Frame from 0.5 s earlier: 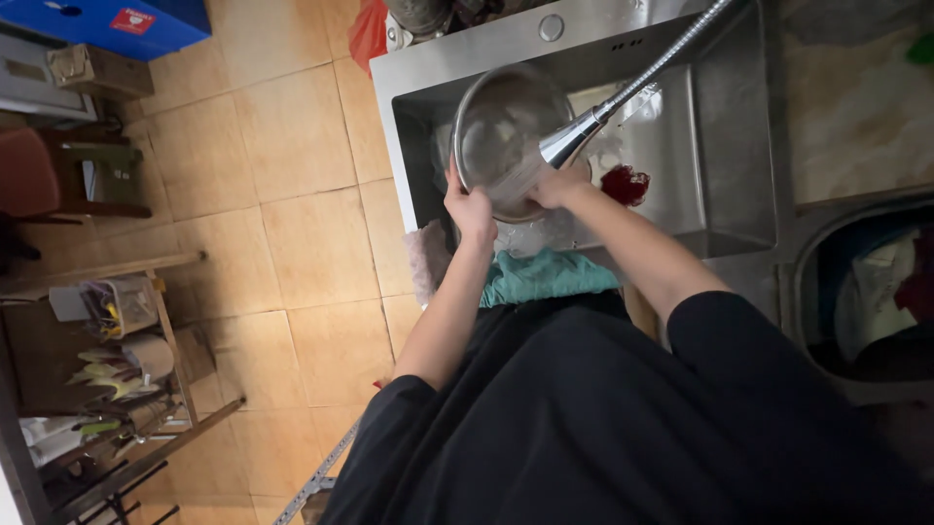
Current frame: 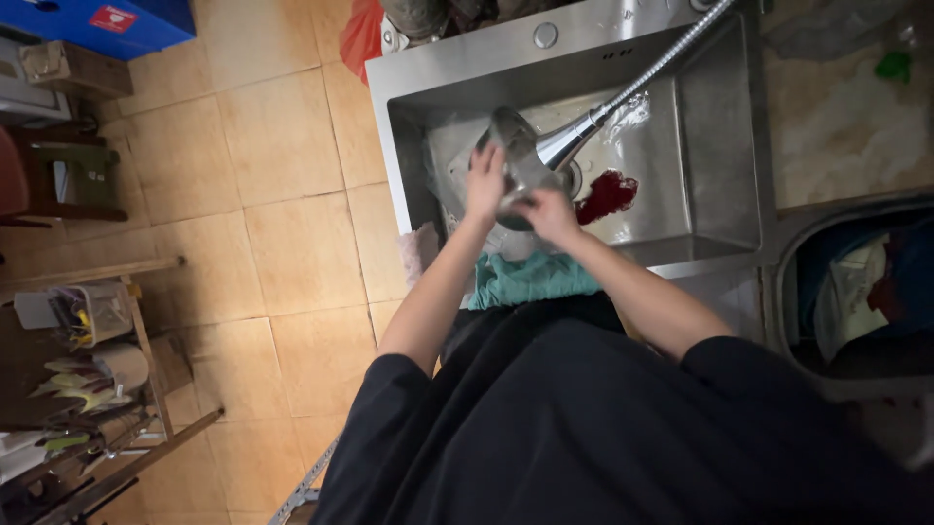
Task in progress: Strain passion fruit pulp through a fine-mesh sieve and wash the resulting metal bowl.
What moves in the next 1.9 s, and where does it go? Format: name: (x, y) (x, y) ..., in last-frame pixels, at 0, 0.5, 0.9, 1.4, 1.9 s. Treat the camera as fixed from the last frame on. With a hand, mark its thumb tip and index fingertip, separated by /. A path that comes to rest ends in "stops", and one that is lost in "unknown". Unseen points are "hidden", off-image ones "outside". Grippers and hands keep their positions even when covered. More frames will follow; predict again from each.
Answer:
round stainless steel bowl: (518, 168) (525, 141) (590, 180) (519, 169) (499, 145)
left hand: (501, 157)/(495, 139) (517, 187)/(491, 166) (532, 147)/(551, 152) (469, 166)/(464, 160) (453, 181)/(447, 174)
right hand: (514, 209)/(519, 207) (569, 140)/(558, 136) (638, 170)/(619, 169) (497, 188)/(504, 178) (497, 203)/(487, 192)

